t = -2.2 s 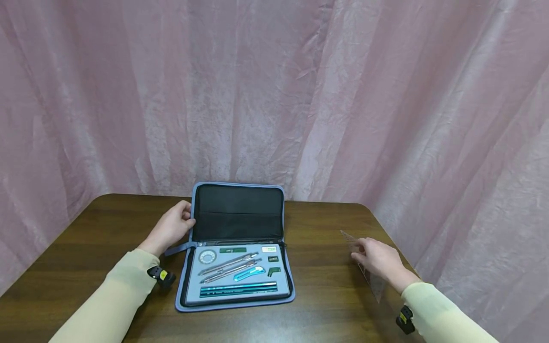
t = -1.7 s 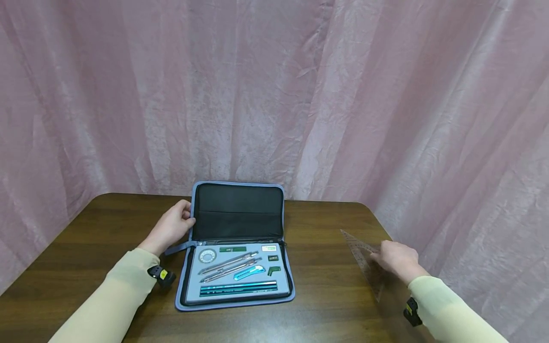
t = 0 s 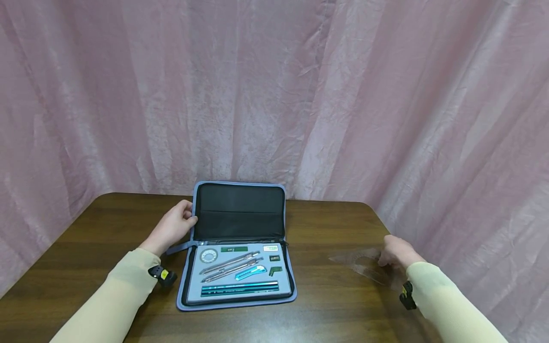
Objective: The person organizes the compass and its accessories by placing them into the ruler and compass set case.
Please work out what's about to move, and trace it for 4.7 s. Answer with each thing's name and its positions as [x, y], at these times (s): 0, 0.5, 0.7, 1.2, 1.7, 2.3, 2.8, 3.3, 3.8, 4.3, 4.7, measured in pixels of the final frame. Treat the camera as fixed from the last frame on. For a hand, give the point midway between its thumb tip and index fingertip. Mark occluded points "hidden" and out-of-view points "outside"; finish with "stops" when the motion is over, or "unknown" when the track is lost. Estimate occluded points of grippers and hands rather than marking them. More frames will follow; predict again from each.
clear plastic triangle ruler: hidden hidden [368, 264] [366, 265] [366, 263] [370, 258] [369, 257] [365, 251] [360, 245] [351, 221] [338, 206]

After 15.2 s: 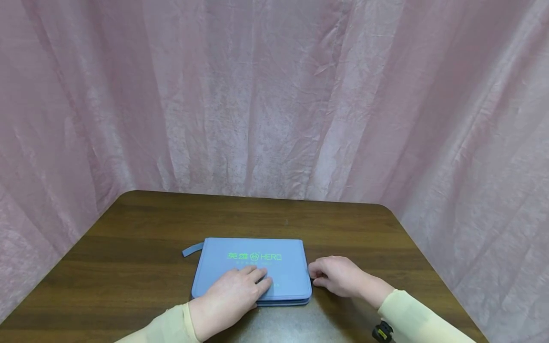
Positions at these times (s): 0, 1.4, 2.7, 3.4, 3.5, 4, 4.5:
blue zippered compass set case: [252, 270] [259, 253] [260, 249] stops
left hand: [260, 294] [268, 274] [234, 271] [233, 263] [235, 268] [238, 272] [238, 273]
right hand: [315, 280] [316, 273] [315, 262] [317, 246] [317, 244] [318, 243] [314, 253]

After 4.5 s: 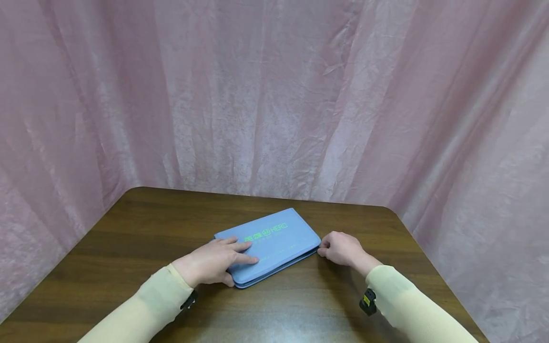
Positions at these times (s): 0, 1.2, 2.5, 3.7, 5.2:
left hand: [243, 272] [267, 293] [269, 288] [265, 277] [265, 277]
right hand: [319, 254] [312, 243] [295, 227] [293, 237] [301, 272]

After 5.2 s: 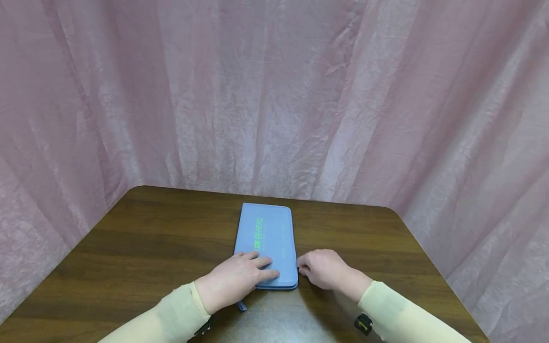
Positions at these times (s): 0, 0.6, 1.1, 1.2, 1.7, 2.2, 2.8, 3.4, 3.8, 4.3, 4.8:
blue zippered compass set case: [266, 245] [266, 245] [266, 244] [267, 244] [267, 244] [267, 245] [262, 248] [256, 248] [254, 246] [250, 244] [247, 243]
left hand: [266, 276] [266, 275] [257, 280] [252, 280] [248, 272] [250, 273] [258, 285] [263, 286] [265, 280] [262, 268] [261, 265]
right hand: [302, 271] [304, 282] [304, 284] [304, 284] [305, 285] [306, 281] [310, 271] [312, 261] [310, 257] [308, 245] [304, 237]

